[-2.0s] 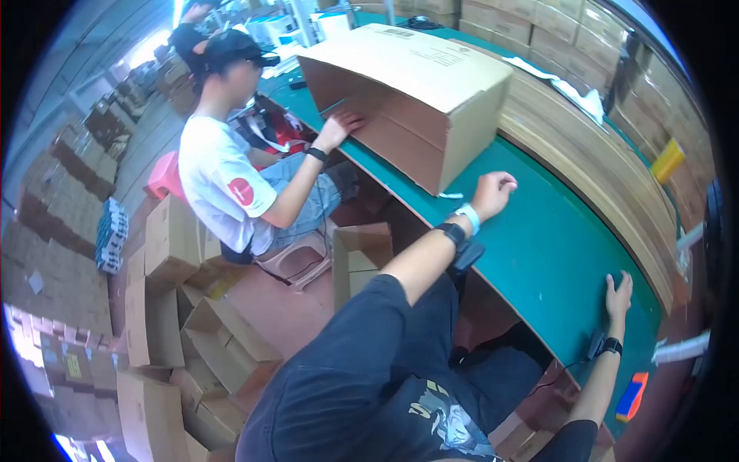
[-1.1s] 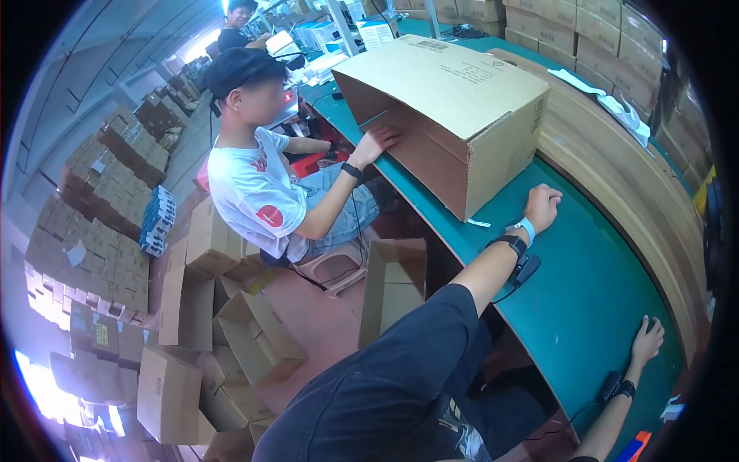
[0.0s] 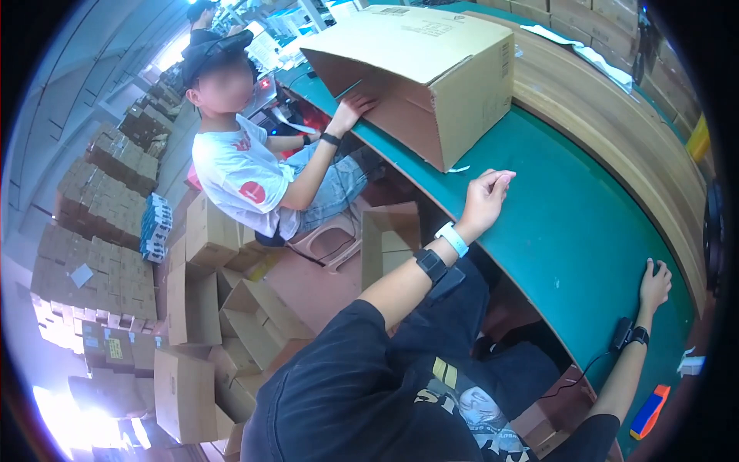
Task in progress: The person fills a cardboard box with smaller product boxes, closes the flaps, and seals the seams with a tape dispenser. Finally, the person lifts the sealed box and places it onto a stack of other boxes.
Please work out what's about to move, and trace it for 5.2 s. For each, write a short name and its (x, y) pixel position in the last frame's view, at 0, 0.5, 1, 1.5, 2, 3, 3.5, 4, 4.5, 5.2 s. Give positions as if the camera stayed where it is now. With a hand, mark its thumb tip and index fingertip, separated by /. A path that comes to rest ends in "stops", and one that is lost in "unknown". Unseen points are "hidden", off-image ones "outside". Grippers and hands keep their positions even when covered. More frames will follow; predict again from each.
left hand: (508, 172)/(514, 177) (531, 145)/(534, 144) (528, 141)/(524, 154) (530, 150)/(528, 149) (524, 150)/(527, 149) (521, 141)/(522, 145) (525, 137)/(519, 154) (528, 141)/(521, 157) (525, 146)/(523, 144) (413, 132)/(418, 150)

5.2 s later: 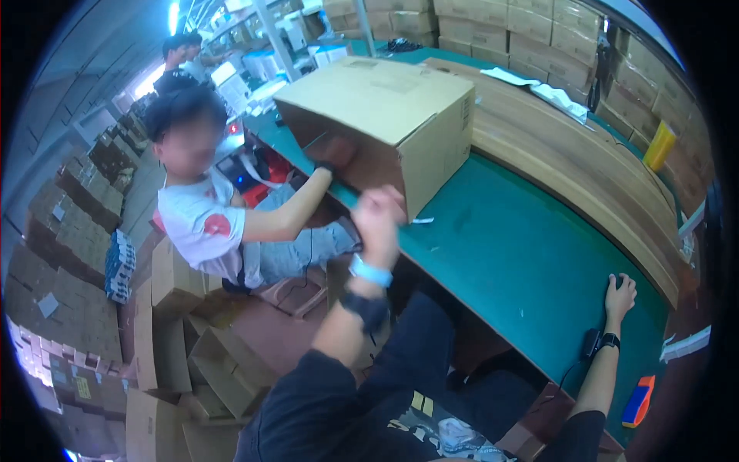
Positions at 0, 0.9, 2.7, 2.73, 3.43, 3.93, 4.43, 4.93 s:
left hand: (385, 185)/(390, 202) (387, 239)/(394, 230) (533, 194)/(530, 207) (532, 194)/(530, 207) (528, 196)/(531, 200) (530, 202)/(534, 205) stops

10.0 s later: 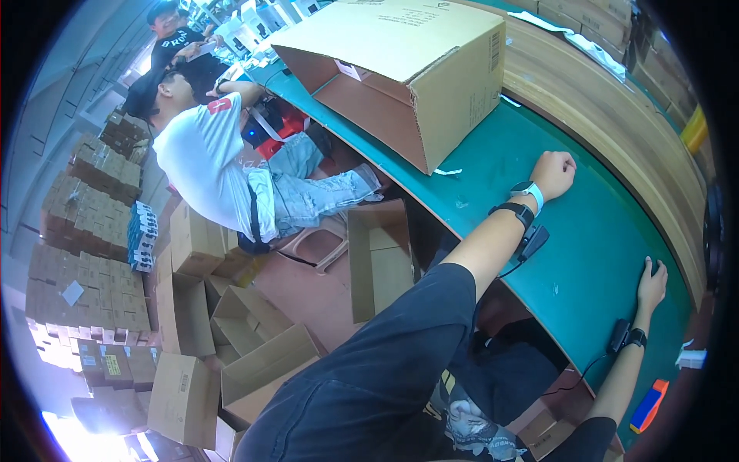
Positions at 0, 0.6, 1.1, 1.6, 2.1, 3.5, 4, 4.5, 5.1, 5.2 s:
left hand: (569, 164)/(572, 168) (574, 167)/(576, 170) (499, 222)/(499, 223) (359, 152)/(353, 152) (399, 291)/(386, 285) (542, 160)/(538, 159) (546, 141)/(542, 145) (542, 147)/(538, 139) stops

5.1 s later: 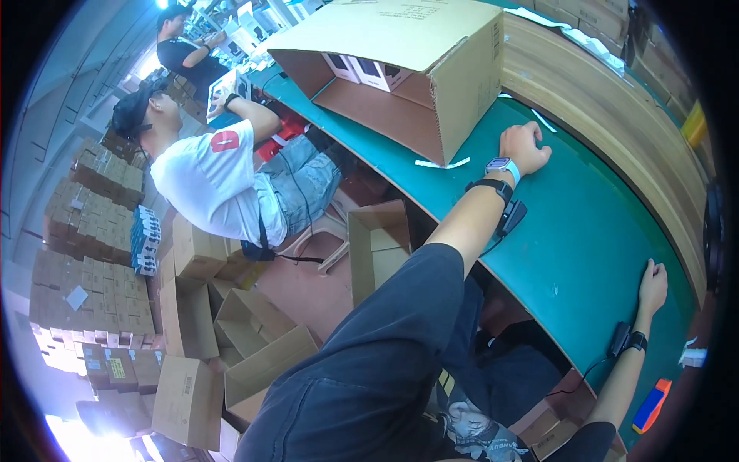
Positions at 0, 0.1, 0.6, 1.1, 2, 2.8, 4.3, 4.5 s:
left hand: (543, 149)/(536, 140) (542, 149)/(535, 140) (535, 144)/(525, 140) (531, 142)/(524, 142) (519, 136)/(516, 138) (392, 102)/(389, 98) (405, 118)/(383, 105) (404, 117)/(384, 106)
right hand: (653, 260)/(653, 277) (652, 259)/(652, 276) (647, 257)/(648, 270) (647, 259)/(647, 272) (642, 255)/(641, 263) (643, 258)/(647, 264) stops

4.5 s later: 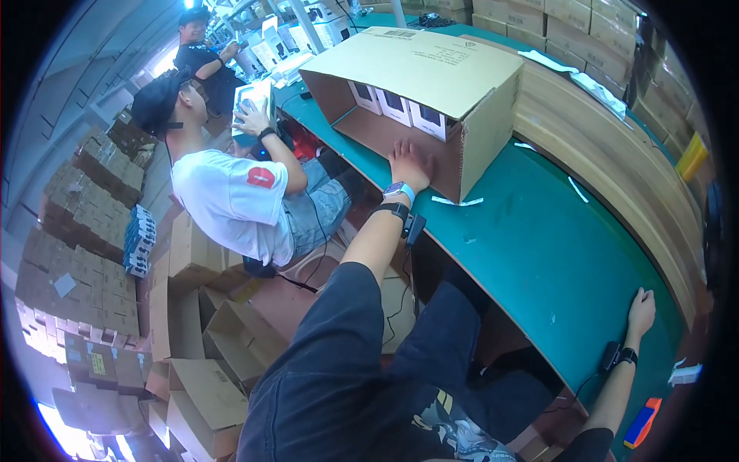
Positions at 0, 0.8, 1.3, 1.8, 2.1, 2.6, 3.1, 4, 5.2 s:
large cardboard carton: (418, 104) (418, 104) (418, 104) (418, 104) (418, 104) (418, 104) (426, 102) (582, 224) (603, 217)
left hand: (433, 156)/(415, 142) (432, 156)/(414, 141) (432, 155)/(419, 149) (440, 218)/(432, 205) (445, 202)/(436, 187) (446, 130)/(470, 145) (339, 103)/(318, 106) (428, 43)/(423, 43) (517, 134)/(525, 78)

